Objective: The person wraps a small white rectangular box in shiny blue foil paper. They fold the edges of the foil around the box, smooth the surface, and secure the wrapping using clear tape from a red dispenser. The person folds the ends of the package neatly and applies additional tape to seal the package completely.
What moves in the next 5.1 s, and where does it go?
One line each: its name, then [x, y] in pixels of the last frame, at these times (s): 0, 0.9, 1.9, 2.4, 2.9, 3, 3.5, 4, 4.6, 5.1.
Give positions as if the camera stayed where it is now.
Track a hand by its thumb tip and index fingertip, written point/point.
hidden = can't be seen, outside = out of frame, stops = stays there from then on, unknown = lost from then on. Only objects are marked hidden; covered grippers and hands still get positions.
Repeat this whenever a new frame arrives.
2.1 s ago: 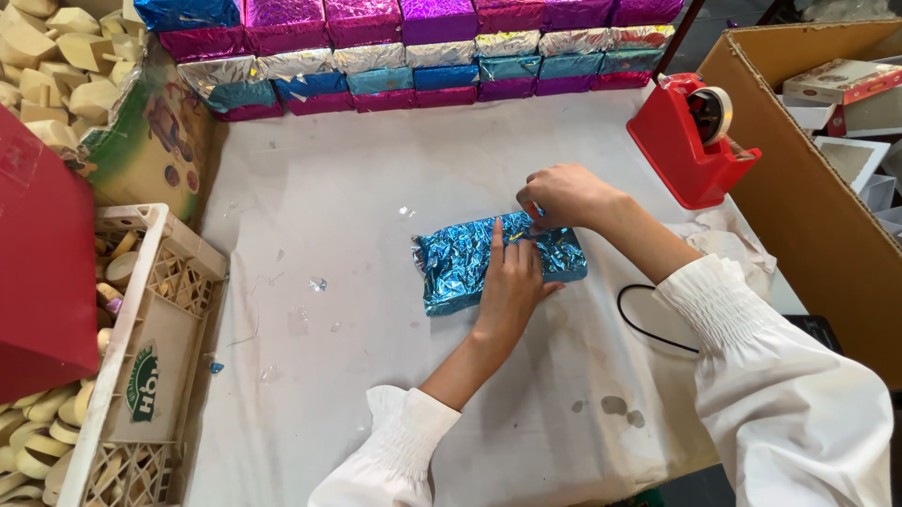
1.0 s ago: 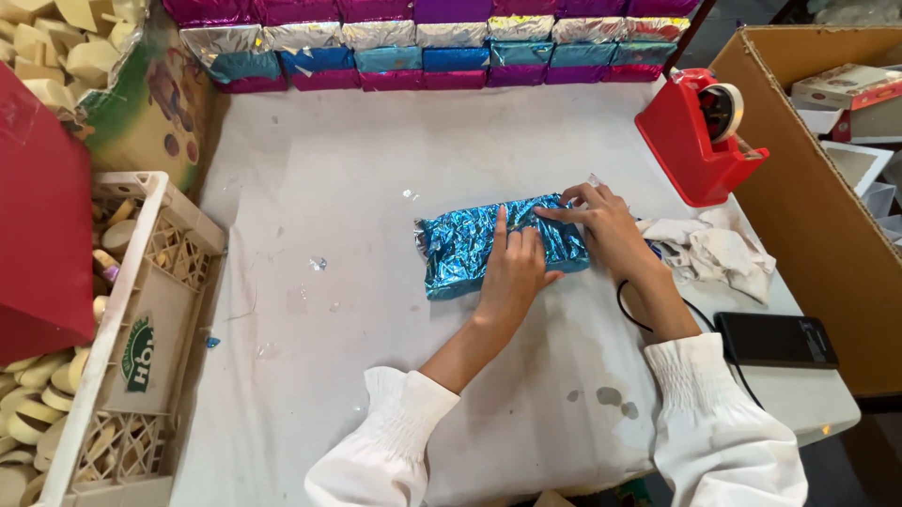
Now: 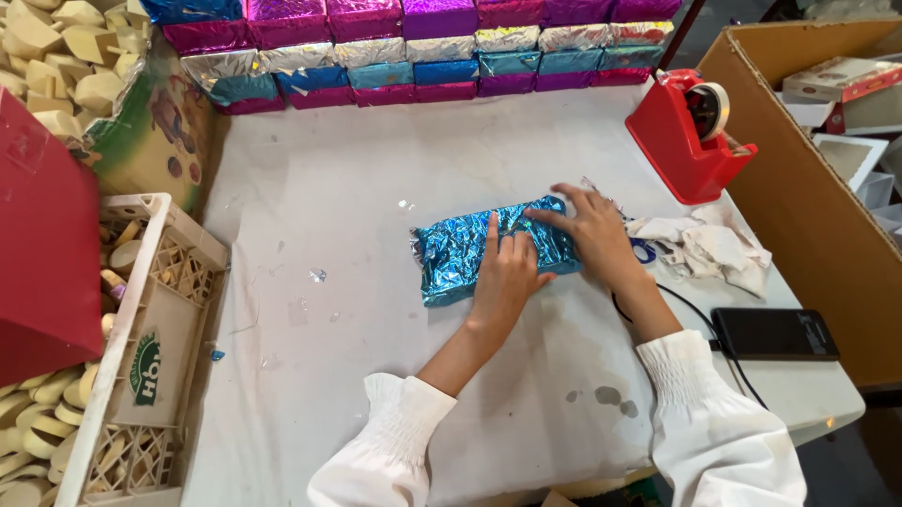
strip of clear tape: hidden hidden [743, 119] [738, 152] [745, 157] [744, 165] hidden hidden [525, 215] [516, 227]
left hand: [550, 278]/[520, 242] [532, 260]/[516, 256] [531, 257]/[518, 257] [531, 257]/[517, 256] [531, 256]/[517, 253] [530, 256]/[517, 252] [530, 255]/[517, 253] [527, 252]/[514, 255] [491, 199]/[489, 196] [510, 220]/[498, 223]
right hand: [569, 228]/[528, 212] [748, 140]/[743, 150] [763, 125]/[760, 120] [753, 162]/[789, 154] [759, 166]/[788, 162] [751, 170]/[781, 167] [744, 168]/[780, 168] [746, 171]/[773, 169] [545, 223]/[563, 195] [540, 244]/[549, 223]

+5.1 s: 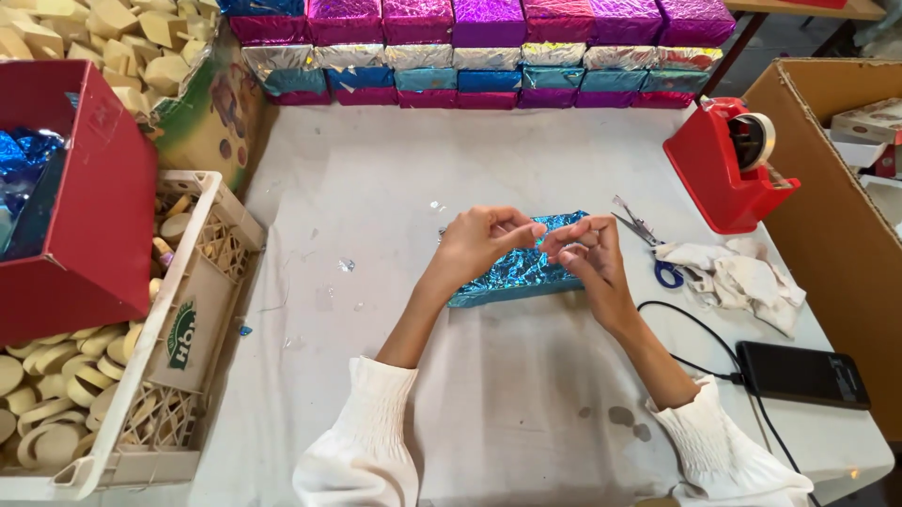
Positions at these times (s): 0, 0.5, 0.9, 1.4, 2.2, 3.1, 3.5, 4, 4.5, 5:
strip of clear tape: [544, 234] [552, 225] [553, 227] [565, 245] [542, 246] [510, 241] [496, 242] [497, 244] [495, 248] hidden
left hand: [539, 226]/[527, 229] [550, 220]/[539, 218] [548, 218]/[540, 218] [509, 186]/[508, 164] [467, 267]/[464, 240] [472, 267]/[468, 252] stops
right hand: [566, 253]/[577, 233] [556, 246]/[559, 219] [560, 242]/[560, 236] [577, 232]/[576, 234] [542, 247]/[549, 248] [509, 241]/[518, 235] [492, 255]/[516, 234] [497, 257]/[508, 238] [499, 260]/[501, 221] [487, 258]/[485, 207]

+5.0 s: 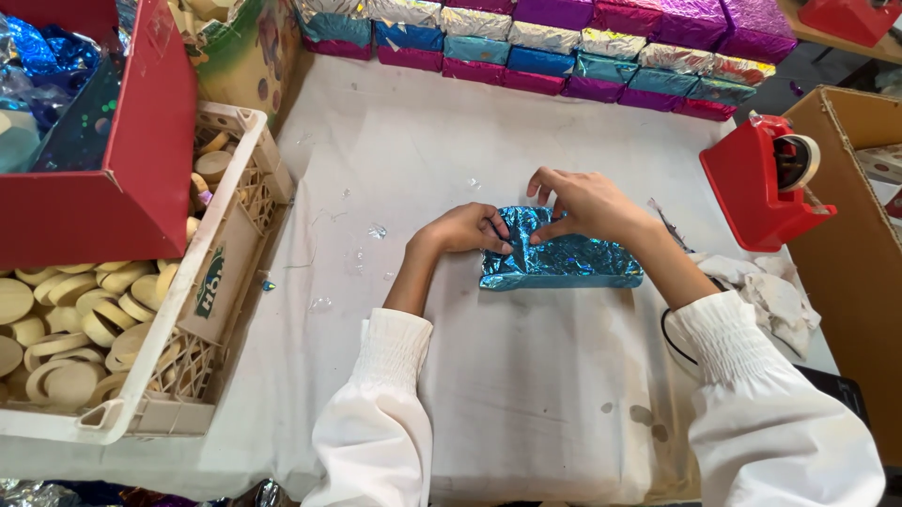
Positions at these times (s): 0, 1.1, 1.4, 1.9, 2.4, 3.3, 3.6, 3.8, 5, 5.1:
box wrapped in blue foil: [560, 249] [562, 250] [563, 251] [563, 250] [558, 251] [561, 254] [554, 278] [557, 281] [605, 238] [602, 244]
left hand: [507, 255]/[501, 240] [510, 255]/[502, 240] [510, 255]/[502, 240] [509, 256]/[503, 241] [507, 253]/[498, 239] [531, 214]/[514, 216] [528, 220]/[508, 235] [526, 228]/[504, 256] [587, 199]/[569, 192] [585, 206]/[561, 202]
right hand: [530, 245]/[534, 193] [545, 237]/[537, 207] [546, 230]/[540, 205] [542, 242]/[535, 211] [570, 199]/[566, 195] [630, 224]/[625, 225] [627, 228]/[633, 216] [642, 224]/[653, 221] [657, 228]/[686, 189] [661, 237]/[677, 194]

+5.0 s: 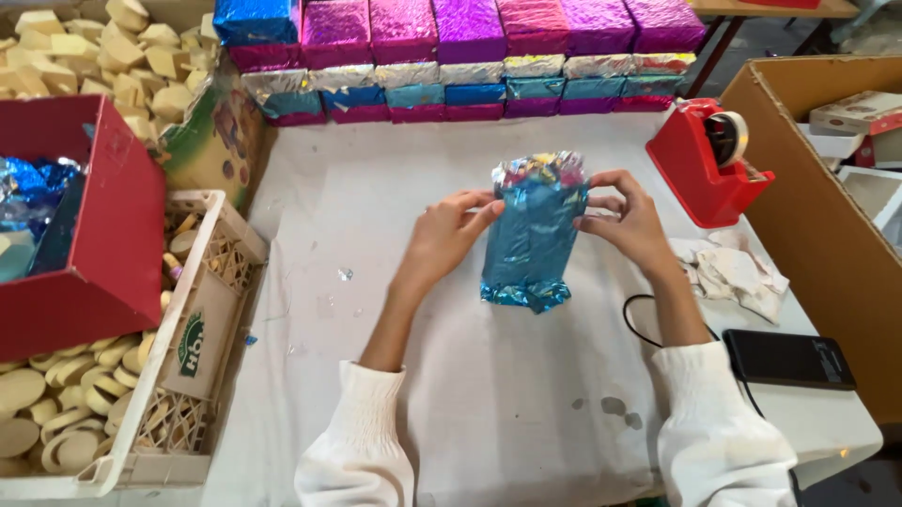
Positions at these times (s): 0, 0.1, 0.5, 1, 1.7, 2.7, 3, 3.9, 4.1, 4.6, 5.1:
left hand: [500, 201]/[493, 197] [501, 207]/[488, 208] [488, 181]/[469, 192] [493, 193]/[478, 200] [489, 191]/[475, 199] [491, 163]/[471, 163] [518, 209]/[513, 185] [535, 195]/[532, 190] [538, 197]/[536, 192] [484, 205]/[495, 183] [477, 176]/[489, 176]
right hand: [584, 214]/[603, 172] [590, 221]/[597, 179] [557, 191]/[557, 168] [566, 186]/[566, 165] [588, 172]/[575, 154] [547, 221]/[547, 201] [546, 219]/[543, 194] [541, 217]/[545, 204] [539, 226]/[541, 193] [545, 235]/[551, 212] [547, 240]/[550, 210]

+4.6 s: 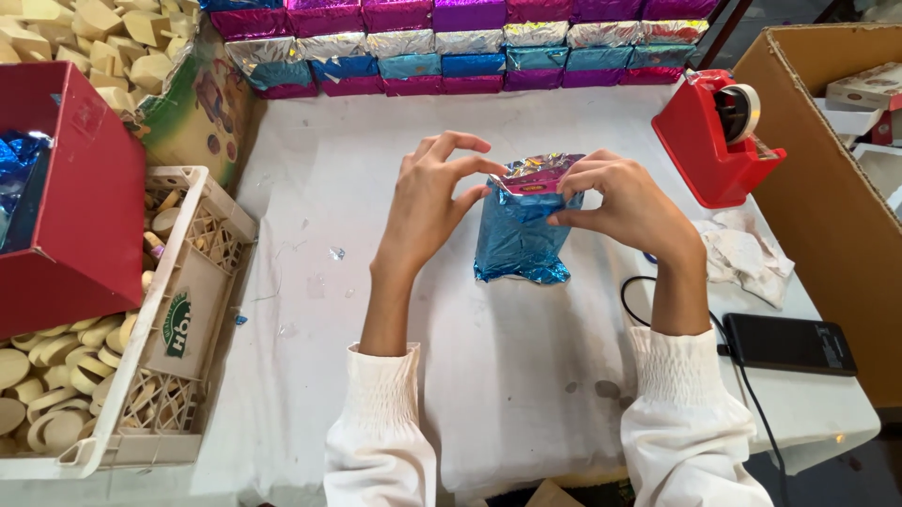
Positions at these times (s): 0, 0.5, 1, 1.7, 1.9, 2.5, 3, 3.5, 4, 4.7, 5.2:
left hand: [488, 193]/[499, 170] [481, 163]/[493, 163] [495, 161]/[489, 148] [497, 147]/[486, 140] [509, 176]/[492, 158] [504, 154]/[494, 148] [485, 205]/[491, 180] [480, 187]/[485, 183] [502, 183]/[502, 160] [536, 218]/[523, 194] [537, 219]/[526, 203]
right hand: [552, 225]/[559, 201] [554, 230]/[558, 199] [553, 235]/[559, 203] [554, 238]/[558, 206] [553, 239]/[559, 209] [553, 238]/[559, 213] [553, 237]/[558, 212] [552, 235]/[558, 210] [554, 236]/[555, 208] [551, 228]/[559, 205] [569, 237]/[567, 157]

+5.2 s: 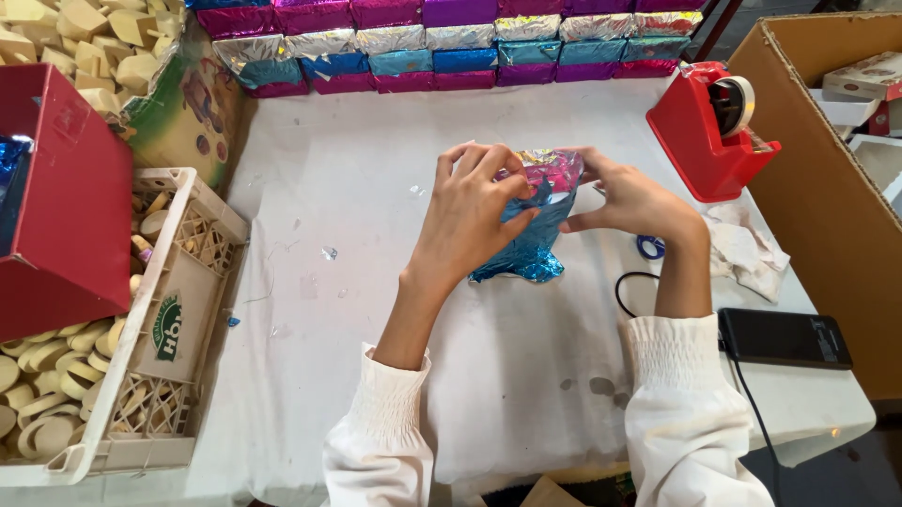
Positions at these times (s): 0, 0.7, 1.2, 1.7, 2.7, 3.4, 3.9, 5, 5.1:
left hand: [530, 213]/[520, 197] [558, 212]/[553, 196] [486, 223]/[461, 211] [494, 234]/[488, 202] [515, 227]/[504, 197] [513, 165]/[487, 113] [510, 198]/[500, 181] [508, 187]/[503, 182] [505, 186]/[501, 182]
right hand: [564, 231]/[560, 150] [560, 228]/[554, 175] [566, 226]/[586, 166] [565, 222]/[577, 177] [559, 215]/[545, 188] [548, 205]/[550, 194] [547, 201]/[557, 147] [546, 196]/[553, 187] [546, 196]/[553, 187]

